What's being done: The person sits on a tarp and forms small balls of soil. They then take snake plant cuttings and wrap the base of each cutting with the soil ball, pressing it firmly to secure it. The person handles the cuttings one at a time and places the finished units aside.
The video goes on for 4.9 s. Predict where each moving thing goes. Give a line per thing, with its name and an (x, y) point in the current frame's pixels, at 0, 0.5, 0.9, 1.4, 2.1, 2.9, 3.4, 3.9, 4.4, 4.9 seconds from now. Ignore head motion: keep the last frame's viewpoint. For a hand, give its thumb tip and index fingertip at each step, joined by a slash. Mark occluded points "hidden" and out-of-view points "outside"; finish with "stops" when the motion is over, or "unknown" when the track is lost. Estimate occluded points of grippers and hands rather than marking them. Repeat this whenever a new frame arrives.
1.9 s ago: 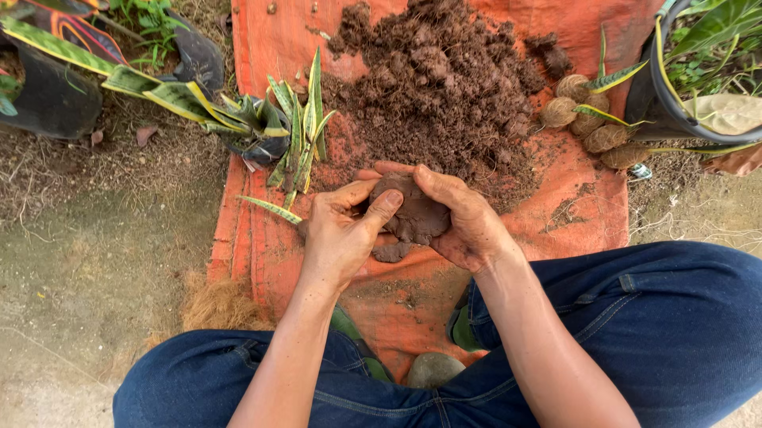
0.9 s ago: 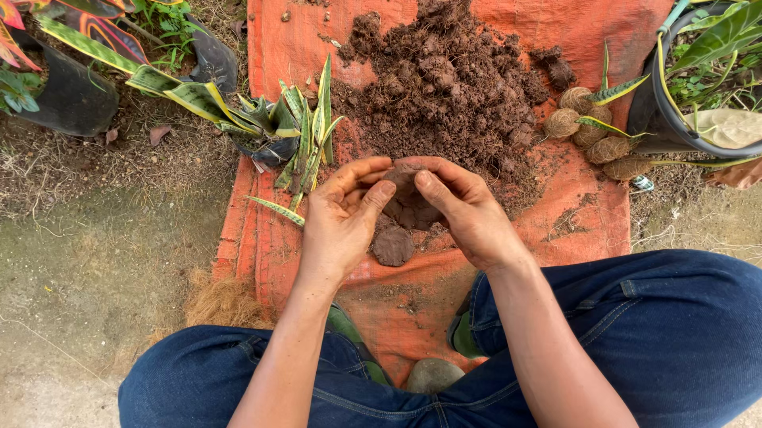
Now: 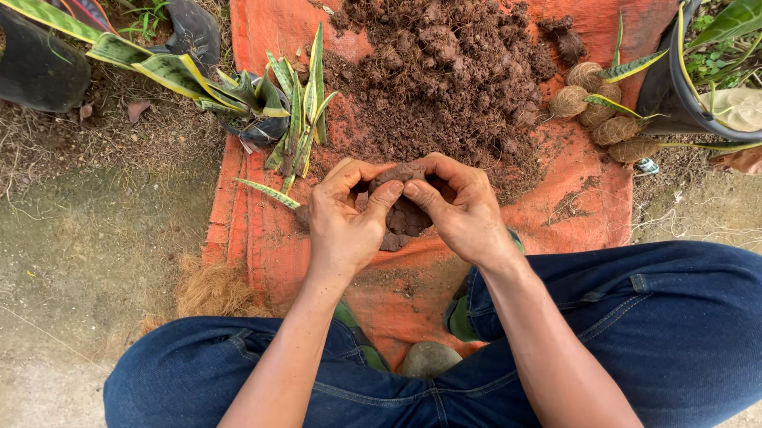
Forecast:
large lump of brown clay soil: (404, 201) (405, 198) (403, 204) (400, 198) (388, 169) (388, 181) (399, 176) (404, 182) (393, 205) (402, 240)
left hand: (398, 186)/(393, 174) (395, 180)/(385, 159) (408, 190)/(393, 152) (395, 196)/(397, 173) (380, 183)/(358, 147) (370, 171)/(358, 129) (378, 178)/(338, 122) (364, 161)/(368, 141) (294, 171)/(324, 85) (363, 194)/(388, 114)
right hand: (407, 185)/(402, 178) (415, 175)/(403, 168) (403, 194)/(396, 177) (409, 192)/(402, 177) (460, 148)/(413, 141) (412, 169)/(400, 148) (436, 156)/(420, 140) (414, 171)/(401, 155) (393, 192)/(389, 177) (384, 228)/(380, 220)

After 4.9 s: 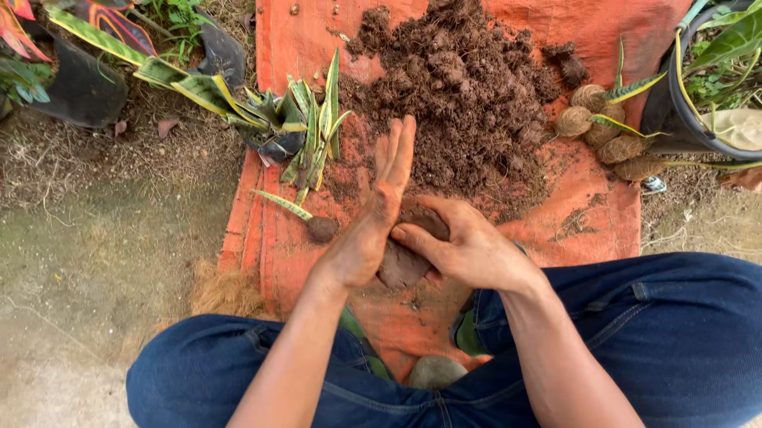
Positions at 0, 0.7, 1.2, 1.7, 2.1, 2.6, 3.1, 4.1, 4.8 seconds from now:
large lump of brown clay soil: (411, 244) (396, 225) (412, 256) (422, 208) (407, 229) (418, 256) (401, 216) (422, 269) (398, 231)
left hand: (377, 196)/(400, 128) (352, 192)/(360, 103) (415, 204)/(428, 139) (397, 185)/(380, 120) (319, 185)/(382, 116) (429, 218)/(424, 136) (354, 175)/(374, 138) (419, 213)/(405, 138) (341, 195)/(316, 118)
right hand: (394, 232)/(390, 225) (394, 210)/(401, 210) (401, 245)/(407, 247) (416, 198)/(414, 188) (405, 231)/(405, 223) (405, 258)/(412, 251) (404, 201)/(394, 198) (447, 194)/(410, 192) (398, 224)/(391, 201)

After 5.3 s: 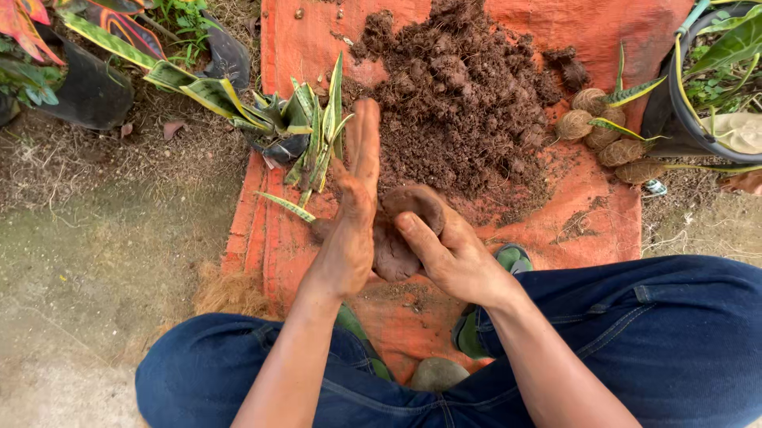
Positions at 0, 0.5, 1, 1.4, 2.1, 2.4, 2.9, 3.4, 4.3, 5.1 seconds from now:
large lump of brown clay soil: (404, 232) (404, 242) (409, 238) (435, 192) (430, 195) (427, 197) (397, 199) (405, 206) (396, 199) (406, 200)
left hand: (351, 196)/(371, 111) (345, 203)/(392, 117) (378, 182)/(404, 130) (403, 209)/(403, 186) (402, 185)/(403, 176) (397, 187)/(400, 180) (381, 178)/(378, 165) (400, 183)/(397, 167) (373, 171)/(373, 160) (392, 177)/(389, 157)
right hand: (409, 223)/(393, 208) (402, 229)/(395, 239) (417, 230)/(402, 223) (440, 180)/(423, 171) (430, 186)/(422, 175) (427, 187)/(416, 174) (429, 182)/(405, 164) (419, 181)/(410, 170) (391, 219)/(409, 150) (403, 199)/(411, 161)

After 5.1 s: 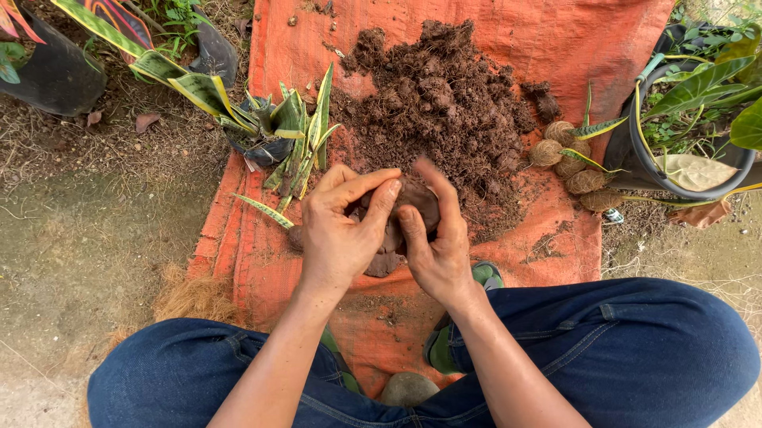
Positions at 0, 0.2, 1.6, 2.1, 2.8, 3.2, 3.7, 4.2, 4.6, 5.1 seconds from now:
large lump of brown clay soil: (405, 212) (402, 214) (428, 192) (433, 197) (427, 198) (435, 203) (421, 193) (424, 202) (417, 196) (407, 211)
left hand: (393, 188)/(391, 169) (391, 186)/(374, 150) (399, 190)/(402, 179) (403, 194)/(408, 181) (403, 194)/(409, 174) (415, 204)/(419, 170) (405, 186)/(400, 166) (405, 190)/(403, 185) (391, 182)/(406, 185) (392, 180)/(403, 188)
right hand: (401, 211)/(412, 174) (401, 206)/(404, 177) (422, 198)/(429, 169) (423, 198)/(432, 175) (432, 193)/(430, 174) (430, 196)/(431, 180) (439, 182)/(420, 171) (441, 184)/(419, 180) (448, 177)/(426, 161) (427, 178)/(417, 188)

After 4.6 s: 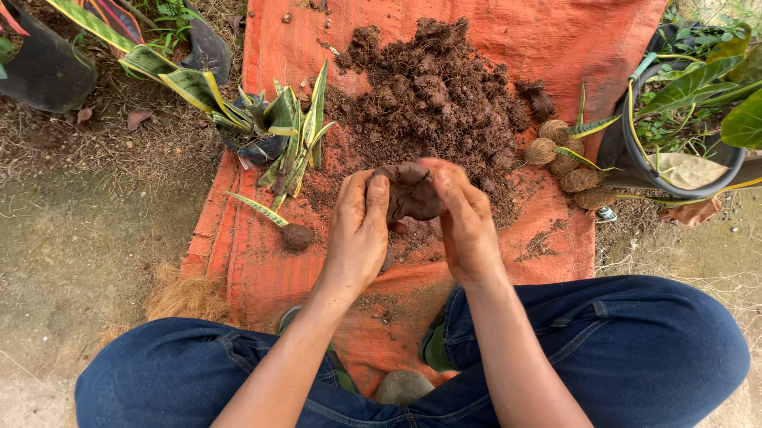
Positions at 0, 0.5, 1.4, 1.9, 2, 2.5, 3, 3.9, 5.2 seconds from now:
large lump of brown clay soil: (408, 193) (399, 209) (401, 211) (401, 195) (401, 201) (430, 186) (419, 209) (413, 205) (425, 183)
left hand: (382, 179)/(398, 182) (383, 177)/(395, 185) (384, 175)/(377, 165) (395, 194)/(391, 186) (396, 195)/(393, 188) (388, 191)/(367, 132) (397, 199)/(396, 184) (400, 188)/(397, 155) (397, 205)/(394, 193)
right hand: (439, 173)/(417, 157) (418, 175)/(409, 185) (419, 184)/(397, 169) (436, 173)/(410, 151) (422, 174)/(401, 159) (458, 165)/(427, 162) (443, 175)/(421, 186) (446, 181)/(421, 167) (456, 167)/(451, 140)

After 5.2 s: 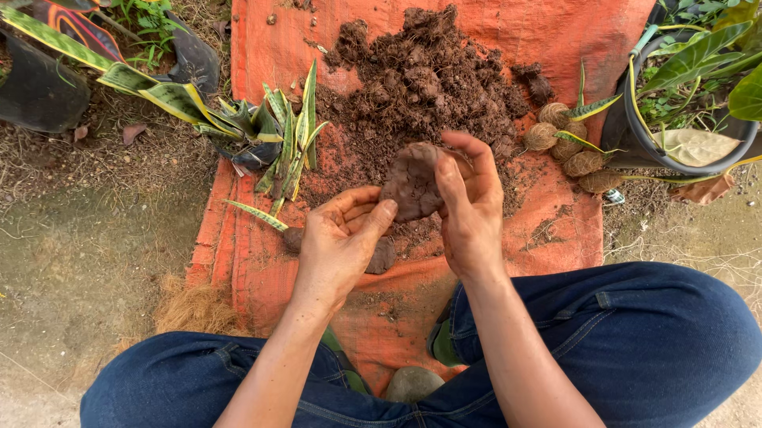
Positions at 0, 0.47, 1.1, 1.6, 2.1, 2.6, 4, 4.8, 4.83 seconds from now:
large lump of brown clay soil: (414, 182) (395, 192) (359, 231) (315, 241) (287, 248) (295, 239) (372, 237) (386, 223) (383, 222)
yellow-edged snake plant cutting: hidden hidden hidden hidden (270, 163) (280, 191) (351, 168) (356, 159) (355, 158)
left hand: (387, 205)/(385, 193) (374, 198)/(372, 180) (329, 220)/(339, 171) (262, 230)/(293, 195) (242, 255)/(264, 220) (254, 233)/(284, 206) (359, 218)/(358, 184) (371, 224)/(371, 190) (371, 222)/(370, 190)
right hand: (443, 164)/(438, 136) (423, 173)/(410, 155) (379, 204)/(360, 185) (262, 208)/(268, 167) (262, 182)/(281, 187) (296, 218)/(305, 222) (383, 223)/(371, 198) (380, 225)/(378, 194) (380, 228)/(376, 193)

